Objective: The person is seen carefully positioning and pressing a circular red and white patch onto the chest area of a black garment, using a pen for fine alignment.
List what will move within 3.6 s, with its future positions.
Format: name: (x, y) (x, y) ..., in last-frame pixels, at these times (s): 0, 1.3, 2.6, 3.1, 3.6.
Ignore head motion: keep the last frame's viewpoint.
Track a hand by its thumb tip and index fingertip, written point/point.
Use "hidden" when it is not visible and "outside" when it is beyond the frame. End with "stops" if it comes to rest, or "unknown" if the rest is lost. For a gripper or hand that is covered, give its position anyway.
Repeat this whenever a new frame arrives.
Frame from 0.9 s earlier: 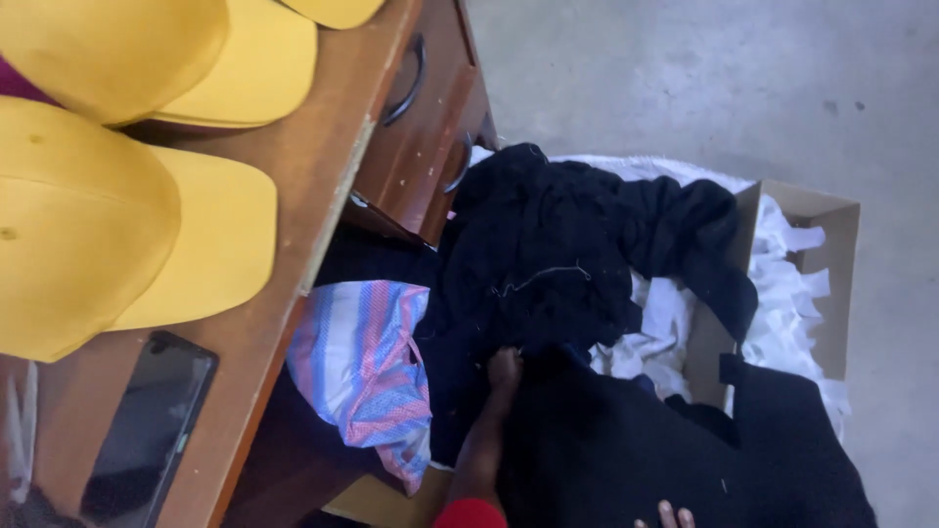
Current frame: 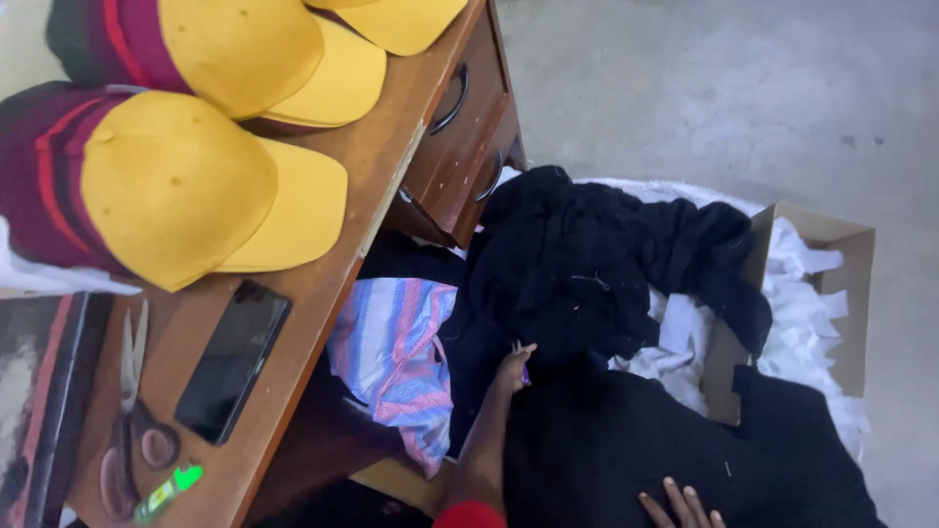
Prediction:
black sweater with red and white patch: (668, 452) outside outside outside outside
small purple thread snips: (521, 364) hidden hidden hidden (613, 421)
left hand: (533, 343)/(543, 335) (386, 458)/(381, 422) outside outside (635, 401)/(650, 389)
right hand: (654, 515)/(644, 486) outside outside outside outside

